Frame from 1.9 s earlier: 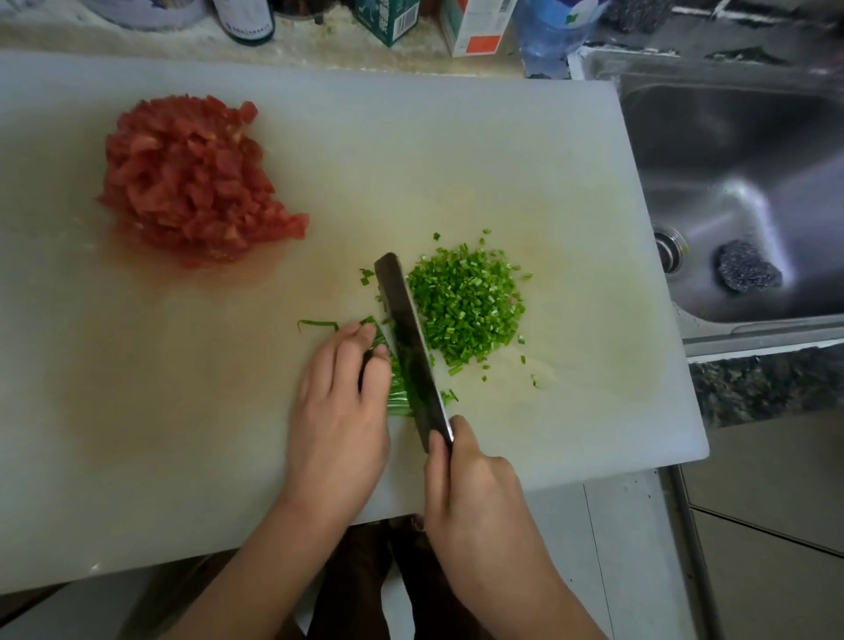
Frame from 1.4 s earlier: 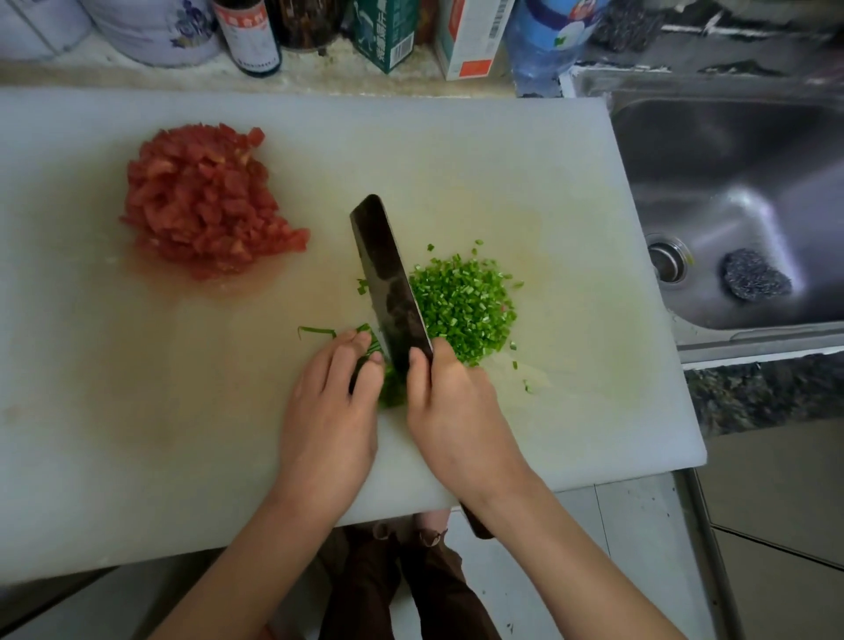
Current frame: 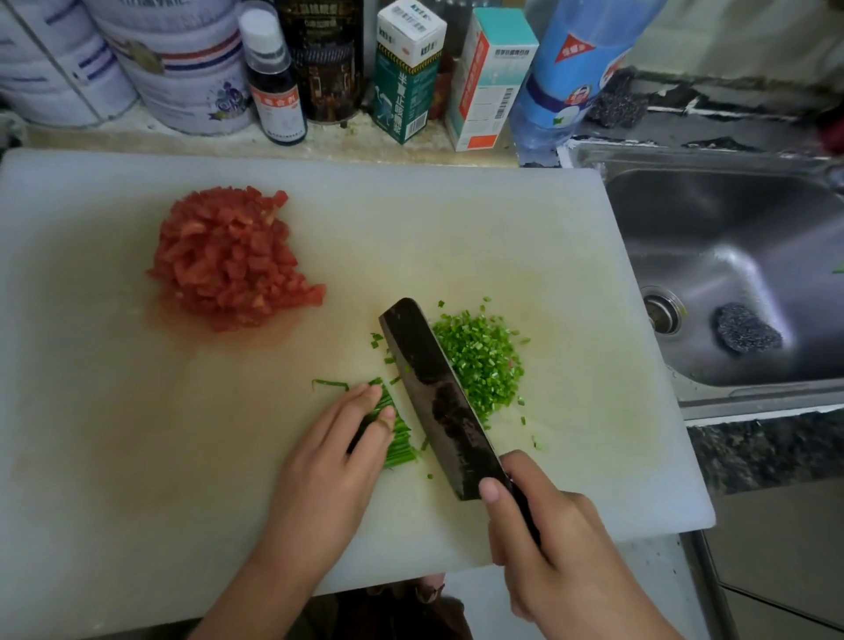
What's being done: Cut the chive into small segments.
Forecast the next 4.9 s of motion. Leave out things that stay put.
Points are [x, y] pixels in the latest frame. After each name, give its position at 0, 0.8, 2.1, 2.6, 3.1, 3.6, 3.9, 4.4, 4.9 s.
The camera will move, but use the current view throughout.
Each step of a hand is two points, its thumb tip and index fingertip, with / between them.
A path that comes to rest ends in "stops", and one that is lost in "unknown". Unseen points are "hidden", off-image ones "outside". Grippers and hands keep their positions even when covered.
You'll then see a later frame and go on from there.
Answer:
dark kitchen cleaver: [448, 414] [407, 414] [404, 415] [404, 417] [402, 417] [413, 421] [410, 421] [402, 420] [384, 390]
bunch of green chive stalks: [393, 433] [384, 437] [376, 423] [371, 425] [373, 420] [376, 419] [377, 419] [382, 420] [384, 422]
left hand: [380, 430]/[379, 419] [376, 428]/[371, 420] [372, 441]/[364, 446] [370, 439]/[364, 441] [373, 437]/[367, 422] [372, 434]/[365, 430] [371, 436]/[364, 426] stops
right hand: [483, 481]/[491, 513] [444, 519]/[442, 496] [428, 500]/[441, 511] [427, 493]/[440, 509] [428, 496]/[442, 508] [438, 489]/[451, 509] [439, 497]/[448, 507] [436, 490]/[447, 501] [418, 469]/[429, 469]

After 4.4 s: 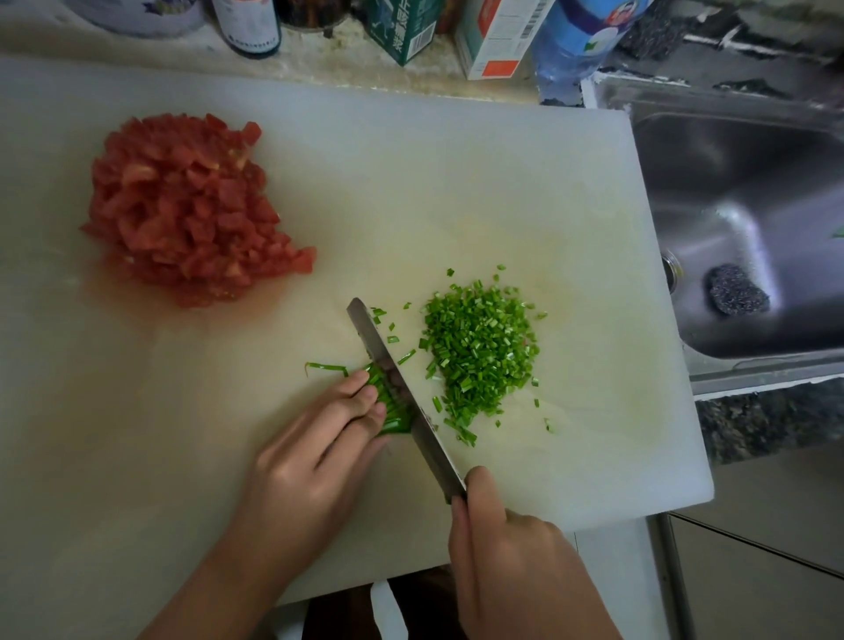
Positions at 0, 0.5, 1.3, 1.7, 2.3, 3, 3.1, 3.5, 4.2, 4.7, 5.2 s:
dark kitchen cleaver: [413, 412] [390, 374] [384, 344] [406, 361] [437, 382] [426, 384] [431, 391] [469, 395] [431, 395] [445, 413] [475, 438]
left hand: [375, 423]/[366, 403] [376, 422]/[368, 406] [371, 424]/[371, 412] [379, 431]/[372, 417] [381, 431]/[371, 415] [386, 422]/[363, 427] [378, 422]/[363, 424] [388, 421]/[374, 415] [389, 418]/[375, 413] [390, 419]/[377, 414] [385, 424]/[365, 412]
right hand: [454, 492]/[466, 502] [431, 465]/[440, 459] [401, 420]/[413, 431] [425, 413]/[432, 428] [460, 446]/[472, 477] [448, 438]/[459, 449] [454, 449]/[461, 447] [509, 463]/[514, 480] [462, 451]/[462, 429] [479, 466]/[482, 464] [525, 518]/[516, 528]

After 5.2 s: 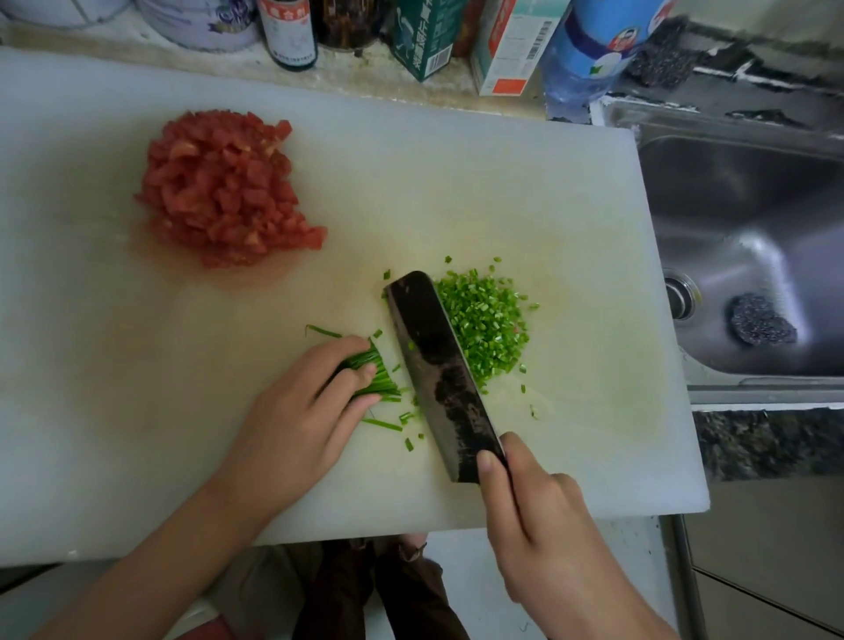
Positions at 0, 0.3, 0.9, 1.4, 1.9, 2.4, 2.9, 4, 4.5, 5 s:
dark kitchen cleaver: [446, 392] [418, 384] [394, 385] [394, 387] [385, 364] [385, 365] [441, 326] [427, 393] [445, 399] [447, 394]
bunch of green chive stalks: [373, 373] [373, 378] [376, 383] [377, 383] [378, 382] [376, 387] [375, 381] [372, 383] [357, 382] [359, 382]
left hand: [372, 388]/[357, 379] [370, 389]/[361, 363] [366, 384]/[359, 369] [362, 388]/[358, 371] [359, 385]/[358, 368] [363, 389]/[362, 371] [365, 392]/[367, 370] [362, 392]/[361, 368] [339, 361]/[370, 318] [333, 363]/[344, 336]
right hand: [484, 465]/[479, 481] [459, 456]/[464, 479] [440, 434]/[445, 474] [420, 481]/[434, 480] [409, 476]/[422, 456] [393, 423]/[401, 423] [470, 375]/[471, 415] [450, 479]/[443, 500] [470, 484]/[462, 501] [473, 477]/[464, 494]

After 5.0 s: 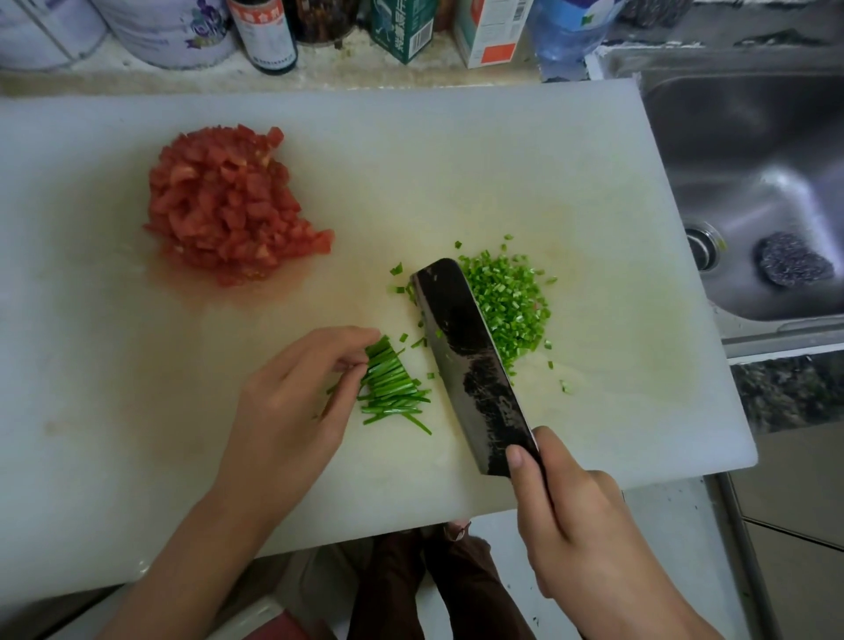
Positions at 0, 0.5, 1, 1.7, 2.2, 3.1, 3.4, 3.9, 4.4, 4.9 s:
dark kitchen cleaver: [476, 383] [452, 379] [421, 371] [415, 376] [415, 374] [412, 376] [413, 377] [406, 367] [418, 391] [435, 337]
left hand: [358, 365]/[366, 337] [391, 395]/[382, 360] [382, 389]/[384, 371] [381, 387]/[377, 363] [384, 385]/[377, 371] [403, 400]/[379, 368] [400, 392]/[379, 371] stops
right hand: [513, 462]/[506, 478] [493, 461]/[488, 475] [461, 458]/[467, 467] [430, 451]/[437, 441] [449, 475]/[441, 442] [435, 428]/[452, 438] [438, 430]/[453, 442] [436, 454]/[446, 456] [447, 460]/[451, 454] [459, 383]/[461, 404]

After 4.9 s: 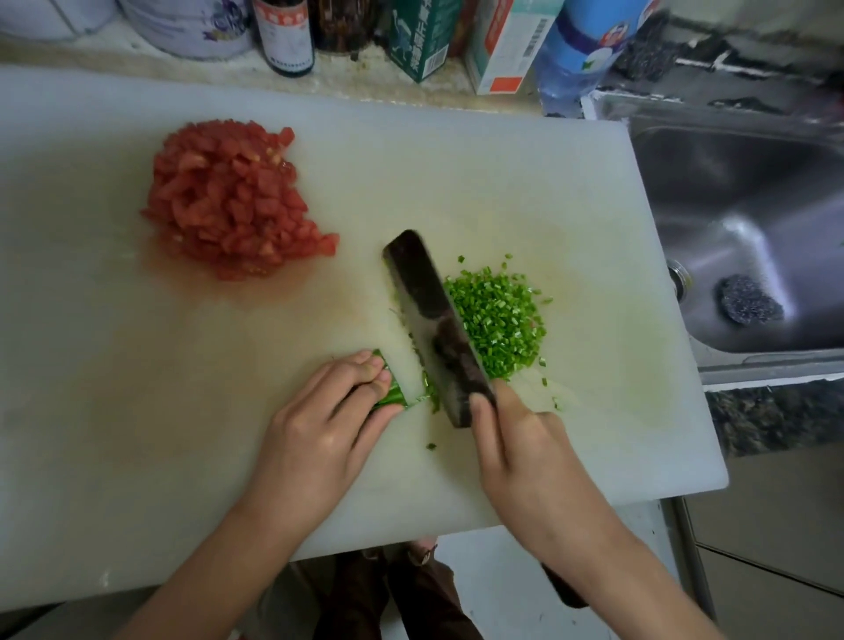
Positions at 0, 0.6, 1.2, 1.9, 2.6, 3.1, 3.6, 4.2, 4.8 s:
dark kitchen cleaver: [443, 344] [421, 386] [430, 368] [394, 371] [393, 370] [434, 352] [464, 354] [442, 364] [432, 364]
bunch of green chive stalks: [390, 387] [384, 385] [384, 379] [386, 389] [386, 389] [387, 390] [414, 371] [410, 377] [408, 379]
left hand: [391, 397]/[378, 379] [385, 397]/[373, 380] [379, 395]/[372, 388] [376, 397]/[371, 395] [372, 394]/[370, 393] [378, 394]/[375, 394] [405, 374]/[399, 373] [395, 370]/[394, 375] [399, 368]/[395, 377]
right hand: [466, 391]/[464, 412] [453, 439]/[463, 462] [468, 454]/[454, 462] [427, 454]/[429, 440] [416, 435]/[423, 446] [458, 395]/[463, 421] [504, 418]/[497, 440] [478, 424]/[480, 435] [450, 424]/[461, 439]

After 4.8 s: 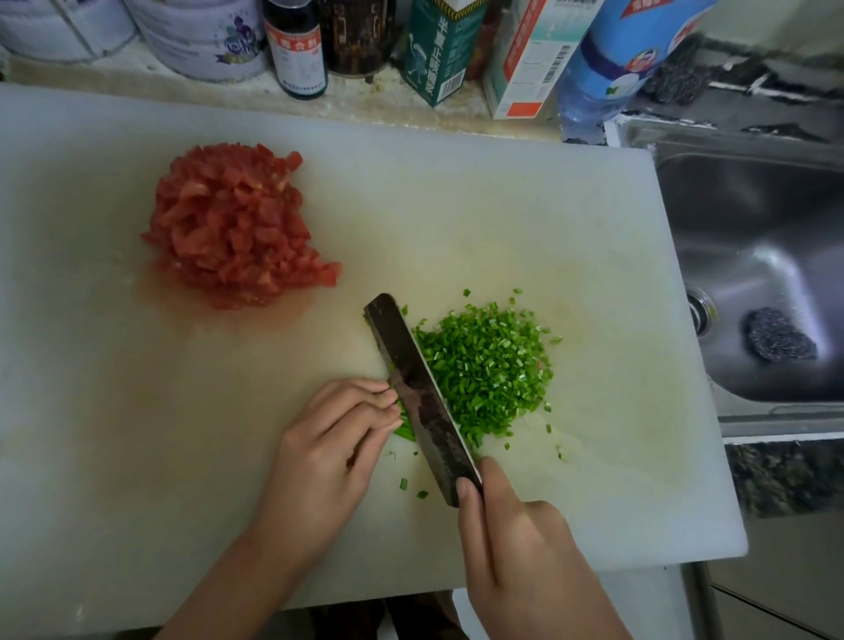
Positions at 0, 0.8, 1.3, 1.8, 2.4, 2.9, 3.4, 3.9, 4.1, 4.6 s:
dark kitchen cleaver: [427, 412] [408, 408] [393, 369] [431, 385] [428, 403] [417, 413] [413, 413] [392, 390] [409, 423] [430, 376]
left hand: [394, 409]/[390, 417] [386, 409]/[392, 417] [386, 409]/[388, 418] [385, 410]/[388, 413] [378, 409]/[375, 424] [379, 412]/[382, 408] [386, 423]/[379, 410] [379, 416]/[379, 419] [376, 412]/[376, 416] [377, 411]/[372, 417]
right hand: [440, 484]/[454, 494] [418, 460]/[438, 471] [409, 478]/[427, 487] [444, 444]/[439, 452] [460, 495]/[466, 499] [435, 481]/[444, 495] [423, 493]/[435, 485] [414, 446]/[422, 463] [431, 466]/[433, 500] [444, 444]/[437, 446]

